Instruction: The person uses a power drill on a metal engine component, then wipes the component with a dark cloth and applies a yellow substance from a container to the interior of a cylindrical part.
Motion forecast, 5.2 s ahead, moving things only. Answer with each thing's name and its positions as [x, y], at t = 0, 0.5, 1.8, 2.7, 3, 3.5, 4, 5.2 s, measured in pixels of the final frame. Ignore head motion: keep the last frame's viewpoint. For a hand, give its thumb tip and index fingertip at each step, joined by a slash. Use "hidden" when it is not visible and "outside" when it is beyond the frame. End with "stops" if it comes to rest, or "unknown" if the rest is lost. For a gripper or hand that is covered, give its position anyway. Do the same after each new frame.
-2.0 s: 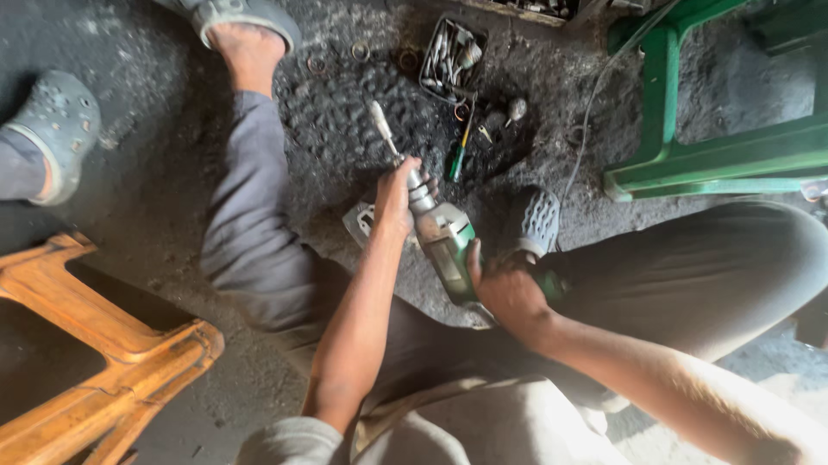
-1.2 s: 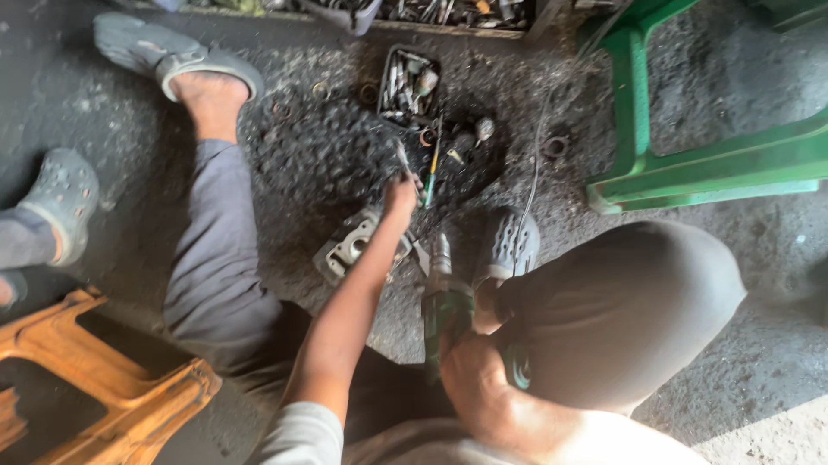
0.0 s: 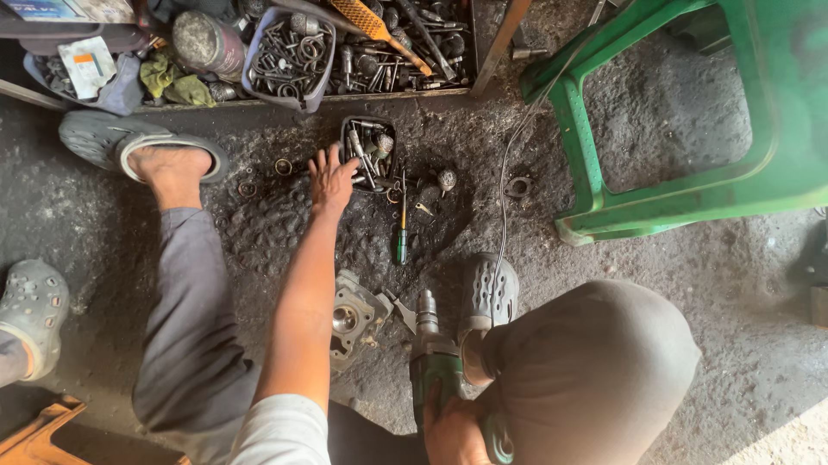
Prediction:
green power drill: [436, 372] [431, 372] [428, 395] [434, 391] [437, 383] [436, 380] [443, 383] [449, 384]
thin metal drill bit: hidden [410, 264] [411, 285] [418, 288] [426, 310] [420, 306] [430, 312] [441, 307]
left hand: [342, 173]/[354, 167] [412, 252]/[419, 268] [412, 287]/[419, 290] [420, 287]/[425, 289] [438, 292]/[437, 300] [413, 288]/[423, 294] [450, 305]/[447, 309] [383, 310]/[372, 304]
right hand: [440, 424]/[440, 385] [438, 435]/[430, 391] [446, 444]/[429, 397] [447, 446]/[427, 397] [449, 446]/[428, 397] [450, 448]/[427, 399] [453, 449]/[429, 399] [464, 452]/[434, 401]

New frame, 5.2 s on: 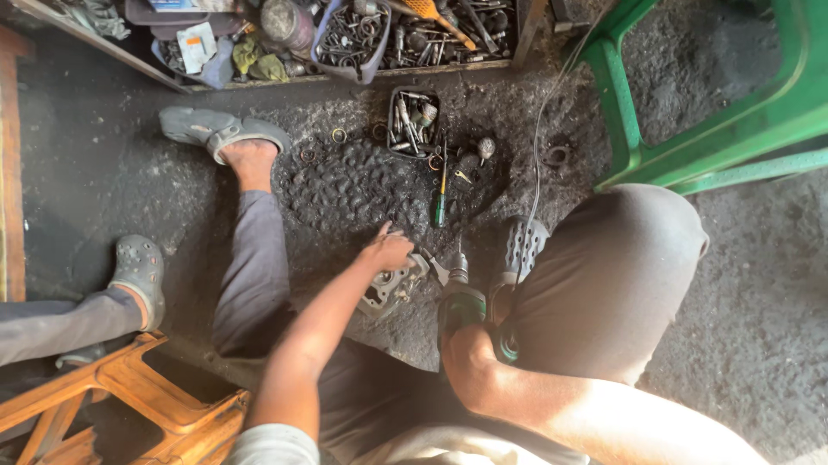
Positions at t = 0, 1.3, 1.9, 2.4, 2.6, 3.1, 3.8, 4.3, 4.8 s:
green power drill: [462, 313] [450, 311] [436, 300] [419, 282] [418, 284] [416, 290] stops
metal engine cylinder head: [387, 275] [378, 225] stops
thin metal drill bit: [459, 243] [433, 241] [386, 239] hidden hidden hidden hidden hidden hidden
left hand: [411, 264]/[401, 258] [409, 260]/[408, 273] [420, 244]/[421, 247] [412, 236]/[414, 242] stops
right hand: [470, 373]/[447, 327] [478, 363]/[448, 319] [464, 322]/[420, 293] [443, 302]/[400, 261] [442, 310]/[408, 264] [436, 315]/[410, 269] [426, 307]/[409, 272] [429, 312]/[406, 270] [433, 307]/[409, 272]

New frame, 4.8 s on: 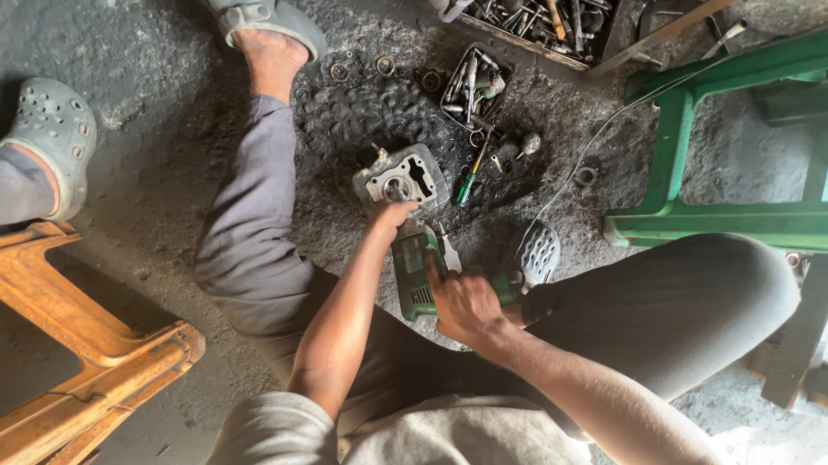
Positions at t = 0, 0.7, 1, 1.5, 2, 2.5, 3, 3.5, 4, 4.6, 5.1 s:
green power drill: [418, 267] [450, 327] [450, 329] [444, 322] [470, 330] [464, 336] [461, 332] [464, 333] [464, 332] [471, 328] [466, 333]
metal engine cylinder head: [401, 183] [401, 183] [401, 183] [401, 183] [399, 187] [404, 186] [409, 170] [398, 167] [411, 192] stops
left hand: [415, 204]/[408, 206] [450, 257]/[450, 261] [452, 282]/[447, 285] [439, 289]/[429, 287] [409, 229]/[346, 212] [416, 225]/[367, 209] [411, 187]/[372, 188] [395, 176]/[357, 188] [404, 194]/[360, 190] [418, 217]/[370, 190] [409, 222]/[386, 178]
right hand: [453, 294]/[435, 252] [487, 372]/[465, 322] [497, 380]/[479, 328] [483, 372]/[471, 341] [498, 374]/[474, 326] [497, 375]/[467, 327] [497, 375]/[465, 324] [501, 378]/[464, 328] [504, 375]/[463, 323] [518, 358]/[470, 307] [507, 359]/[469, 312]

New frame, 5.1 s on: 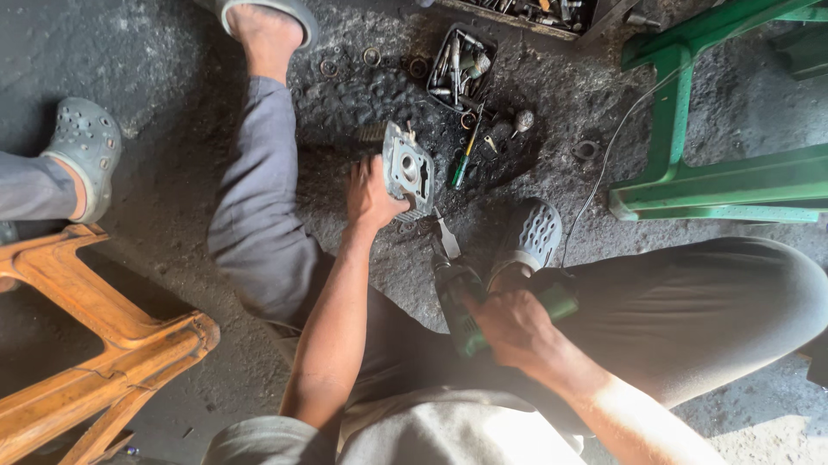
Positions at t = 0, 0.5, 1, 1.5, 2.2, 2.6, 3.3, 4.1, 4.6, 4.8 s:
green power drill: [462, 304] [464, 297] [459, 281] [446, 258] [424, 252] [443, 247] [433, 255] [442, 262] [445, 256] [454, 242]
metal engine cylinder head: [406, 172] [397, 184] [396, 165] [386, 159] [376, 154] [375, 154] [388, 157] [391, 155] stops
thin metal drill bit: hidden hidden hidden [389, 194] [381, 187] [382, 185] [393, 189] [397, 192] [402, 185] [400, 182]
left hand: [407, 202]/[380, 159] [378, 170]/[362, 188] [365, 144]/[366, 151] [357, 127]/[355, 146] [355, 127]/[355, 147] [353, 128]/[356, 147] [348, 128]/[354, 146] [347, 130]/[352, 149] [351, 123]/[362, 137] [346, 126]/[362, 136]
right hand: [505, 327]/[464, 282] [504, 333]/[468, 279] [499, 320]/[477, 258] [475, 302]/[473, 233] [463, 288]/[435, 230] [482, 283]/[457, 217] [477, 287]/[448, 233] [490, 304]/[463, 237] [491, 299]/[467, 235] [481, 285]/[478, 212]

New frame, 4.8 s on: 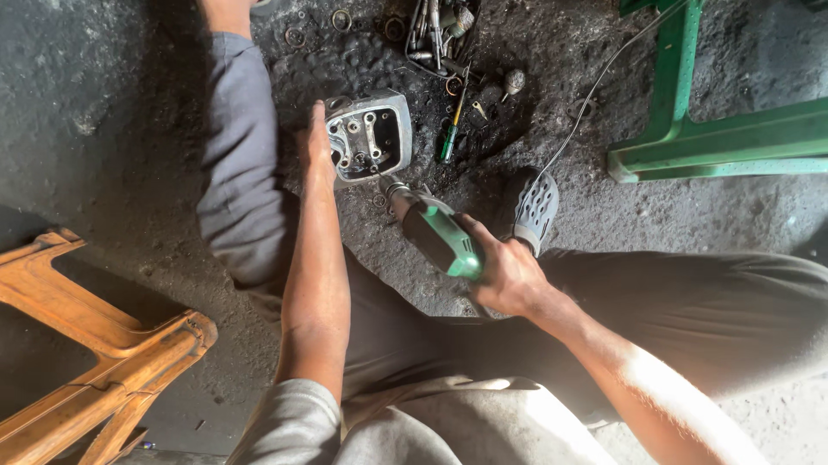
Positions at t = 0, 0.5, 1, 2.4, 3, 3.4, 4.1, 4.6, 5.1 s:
green power drill: [440, 238] [428, 245] [438, 229] [427, 251] [426, 265] [428, 256] [516, 242] [524, 236] [452, 249]
metal engine cylinder head: [367, 137] [368, 137] [364, 138] [365, 141] [367, 140] [370, 136] [387, 120] [396, 159] [391, 159]
left hand: [317, 103]/[336, 112] [314, 101]/[325, 118] [311, 104]/[330, 113] [311, 107]/[328, 114] [312, 110]/[324, 121] [318, 106]/[332, 120] [368, 131]/[358, 146] [399, 207]/[374, 176] [395, 194]/[393, 199]
right hand: [470, 283]/[465, 203] [476, 274]/[445, 216] [487, 254]/[456, 192] [478, 286]/[447, 220] [473, 304]/[452, 230] [478, 305]/[458, 228] [531, 296]/[531, 231] [532, 289]/[540, 226] [487, 312]/[493, 233]

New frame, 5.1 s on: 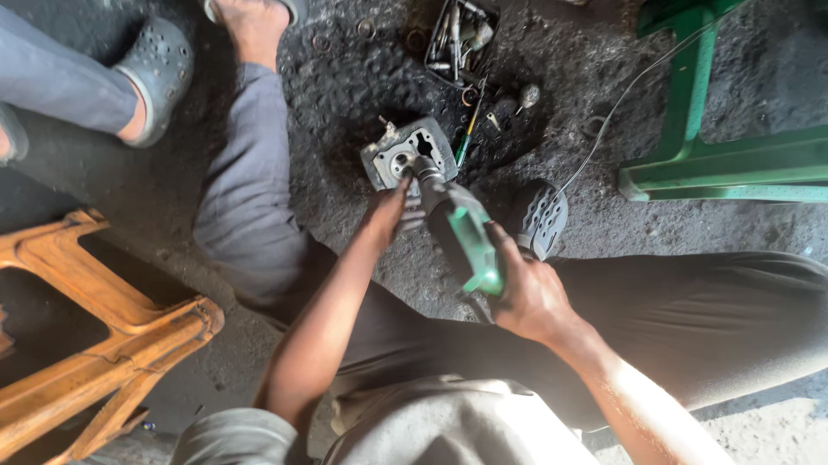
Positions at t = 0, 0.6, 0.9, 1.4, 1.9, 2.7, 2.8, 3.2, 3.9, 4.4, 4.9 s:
green power drill: [462, 235] [443, 252] [433, 243] [432, 239] stops
left hand: [410, 188]/[407, 194] [437, 182]/[434, 192] [431, 174]/[426, 185] [436, 179]/[433, 186] [433, 184]/[430, 187] [434, 181]/[427, 182] stops
right hand: [492, 297]/[502, 222] [480, 298]/[455, 235] [458, 282]/[439, 225] [454, 279]/[454, 223] [447, 267]/[444, 216] [447, 279]/[447, 216] [449, 280]/[448, 218] [444, 280]/[447, 217] [445, 287]/[445, 221] [445, 283]/[445, 217] [442, 281]/[444, 214]

